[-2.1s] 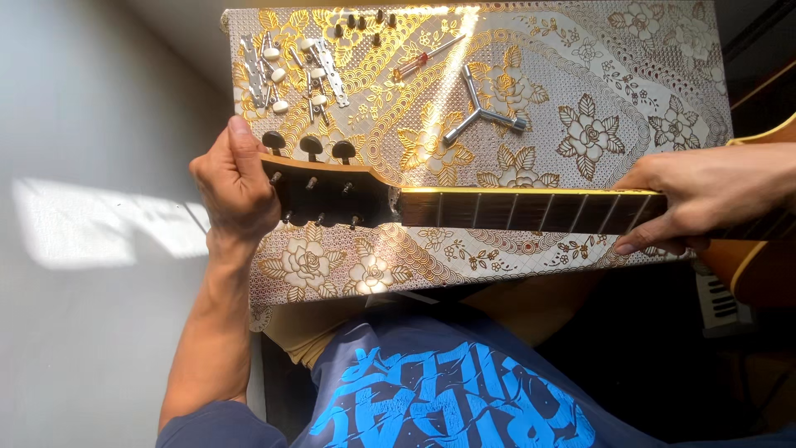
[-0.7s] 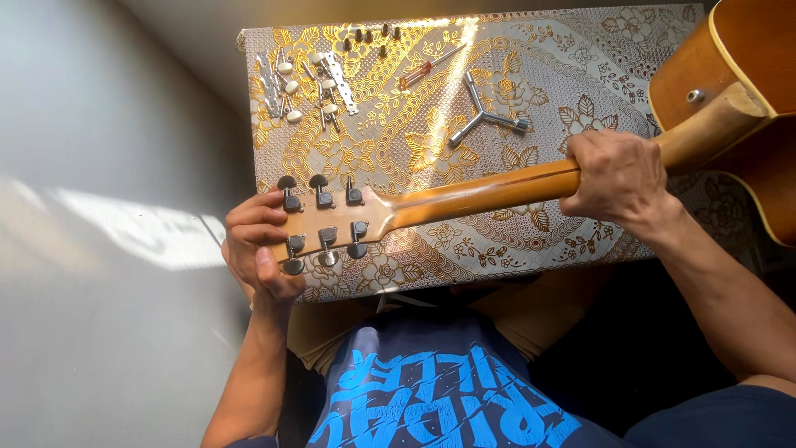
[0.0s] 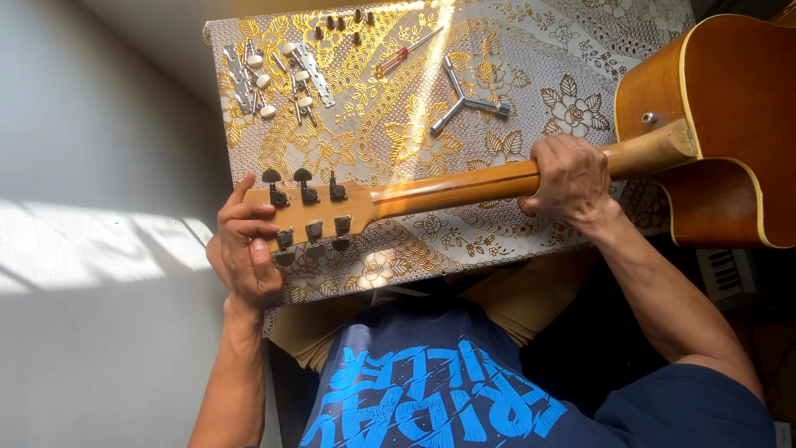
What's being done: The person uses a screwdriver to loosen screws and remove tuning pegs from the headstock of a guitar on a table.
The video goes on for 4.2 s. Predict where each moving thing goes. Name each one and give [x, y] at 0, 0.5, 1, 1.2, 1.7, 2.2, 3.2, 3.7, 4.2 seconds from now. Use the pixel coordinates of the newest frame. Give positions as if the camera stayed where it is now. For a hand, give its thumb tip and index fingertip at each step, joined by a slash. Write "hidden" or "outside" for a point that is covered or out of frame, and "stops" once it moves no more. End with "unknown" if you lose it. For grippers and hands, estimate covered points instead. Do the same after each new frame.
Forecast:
black-handled screwdriver: hidden [446, 178] [446, 178] hidden hidden hidden [445, 180] [461, 130] [460, 136]
left hand: [252, 238]/[272, 231] [252, 240]/[272, 235] [258, 239]/[274, 235] [259, 236]/[276, 232] [263, 218]/[276, 227] [273, 197]/[287, 209] [283, 232]/[288, 246] [275, 209]/[285, 221] [276, 202]/[285, 206]
right hand: [504, 192]/[540, 168] [503, 202]/[532, 177] [508, 198]/[530, 179] [509, 196]/[530, 178] [533, 203]/[523, 169] [533, 192]/[528, 157] [463, 179]/[458, 174] [475, 135]/[476, 126] [472, 140]/[478, 132]

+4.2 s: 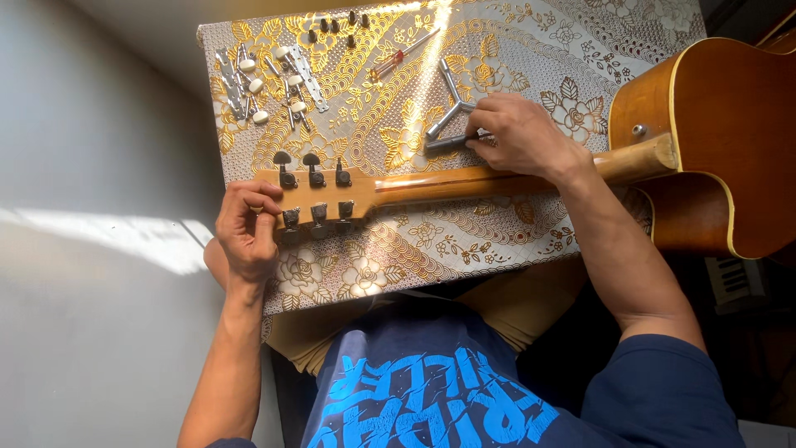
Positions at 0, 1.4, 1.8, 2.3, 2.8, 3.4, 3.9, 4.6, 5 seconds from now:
acoustic guitar: [520, 182] [505, 186] [501, 188] [499, 187] [494, 190] [484, 193] [477, 191] [492, 189] [505, 188]
black-handled screwdriver: [456, 141] [473, 156] stops
small screwdriver with clear red handle: [398, 57] [302, 134] [276, 162] [274, 169] [272, 166] [277, 175] [270, 177] [265, 169] [269, 177]
left hand: [266, 211]/[275, 216] [269, 199]/[287, 174] [275, 193]/[294, 180] [282, 191]/[293, 184] [281, 189]/[290, 186] [282, 188]/[288, 188] [281, 190]/[288, 181] [288, 190]/[289, 185] [294, 191]/[291, 183]
right hand: [469, 144]/[475, 137] [306, 143]/[294, 97] [281, 170]/[258, 140] [279, 176]/[255, 159] [282, 175]/[262, 157] [283, 177]/[263, 157] [265, 167]/[262, 161] [267, 157]/[248, 149] [269, 179]/[265, 177]

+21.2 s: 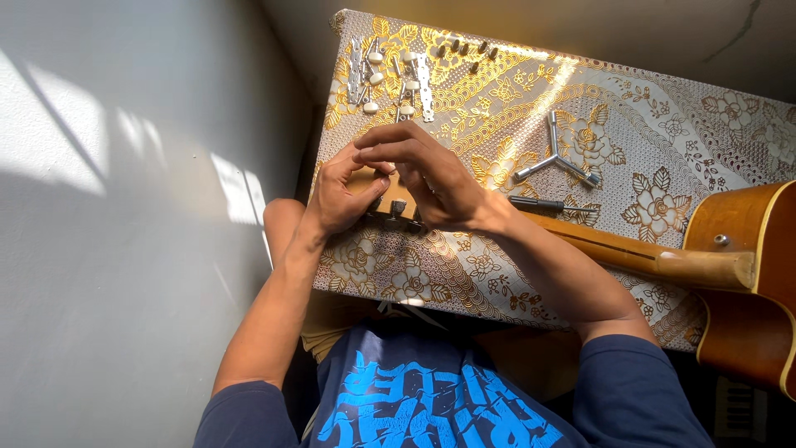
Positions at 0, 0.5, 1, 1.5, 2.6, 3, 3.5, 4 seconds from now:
small screwdriver with clear red handle: [396, 162] [433, 165] [466, 169] stops
dark metal tuning peg: [384, 157] [384, 157] [383, 163] [382, 156] [422, 130] [424, 129] [426, 127] [433, 124]
left hand: [385, 178]/[389, 172] [386, 181]/[390, 152] [372, 166]/[381, 146] [366, 155]/[380, 149] [379, 158]/[386, 154] stops
right hand: [400, 155]/[358, 153] [446, 140]/[432, 127] [388, 180]/[393, 164] [385, 168]/[393, 162] [417, 143]/[429, 124] [421, 143]/[434, 129] [429, 133]/[436, 123] [435, 129]/[437, 116]

